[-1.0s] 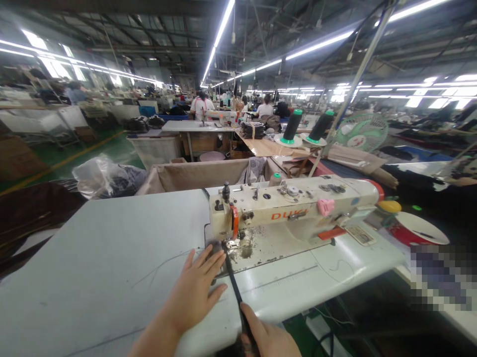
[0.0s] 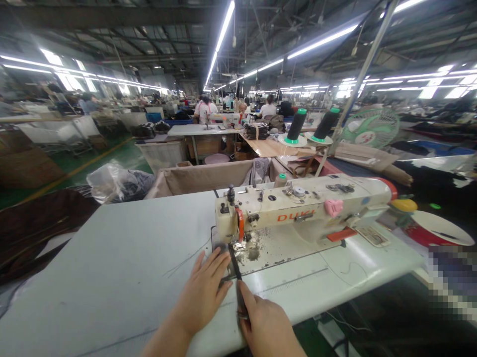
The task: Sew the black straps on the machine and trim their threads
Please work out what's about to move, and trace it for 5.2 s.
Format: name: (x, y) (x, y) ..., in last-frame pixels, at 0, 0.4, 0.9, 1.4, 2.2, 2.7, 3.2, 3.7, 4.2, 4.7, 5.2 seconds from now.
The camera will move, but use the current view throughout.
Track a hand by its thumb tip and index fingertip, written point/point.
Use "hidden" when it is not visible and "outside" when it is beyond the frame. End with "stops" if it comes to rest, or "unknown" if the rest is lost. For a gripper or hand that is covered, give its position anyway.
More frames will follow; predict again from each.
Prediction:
black strap: (235, 264) (234, 261) (232, 246) (230, 237) (192, 264) (196, 269) (198, 270) (199, 272) (195, 274) (187, 284) (237, 279)
pink thread snips: hidden hidden hidden hidden hidden (205, 266) (207, 265) (206, 270) (206, 279) (215, 281) (270, 254)
left hand: (228, 280)/(231, 257) (213, 244)/(217, 235) (222, 217)/(223, 213) (225, 204)/(223, 208) (192, 266)/(196, 257) (198, 287)/(198, 275) (199, 292)/(198, 280) (200, 295)/(200, 282) (193, 288)/(202, 275) (186, 279)/(186, 266) (217, 287)/(219, 257)
right hand: (251, 317)/(239, 280) (250, 311)/(238, 277) (246, 288)/(236, 262) (246, 282)/(238, 261) (211, 270)/(212, 275) (206, 265)/(213, 277) (210, 265)/(213, 278) (211, 268)/(213, 278) (209, 280)/(212, 290) (215, 280)/(225, 293) (273, 262)/(267, 261)

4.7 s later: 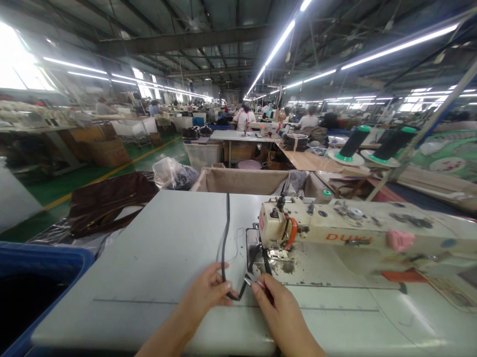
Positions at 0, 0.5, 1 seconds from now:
black strap: (224, 276) (271, 287) (271, 287)
pink thread snips: (252, 282) (312, 272) (353, 258)
left hand: (228, 270)/(223, 259) (249, 288)/(253, 260) (188, 237)/(170, 228)
right hand: (253, 281)/(260, 297) (316, 281)/(308, 279) (362, 262)/(355, 258)

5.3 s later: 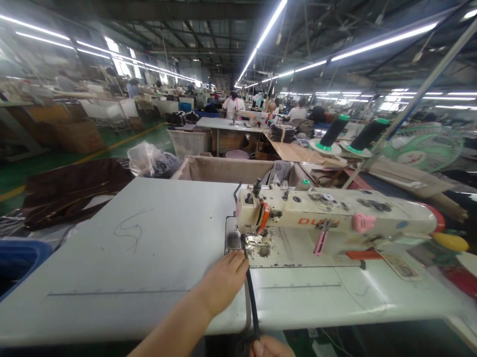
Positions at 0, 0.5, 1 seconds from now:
left hand: (242, 270)/(250, 264) (242, 269)/(249, 254) (243, 269)/(249, 260)

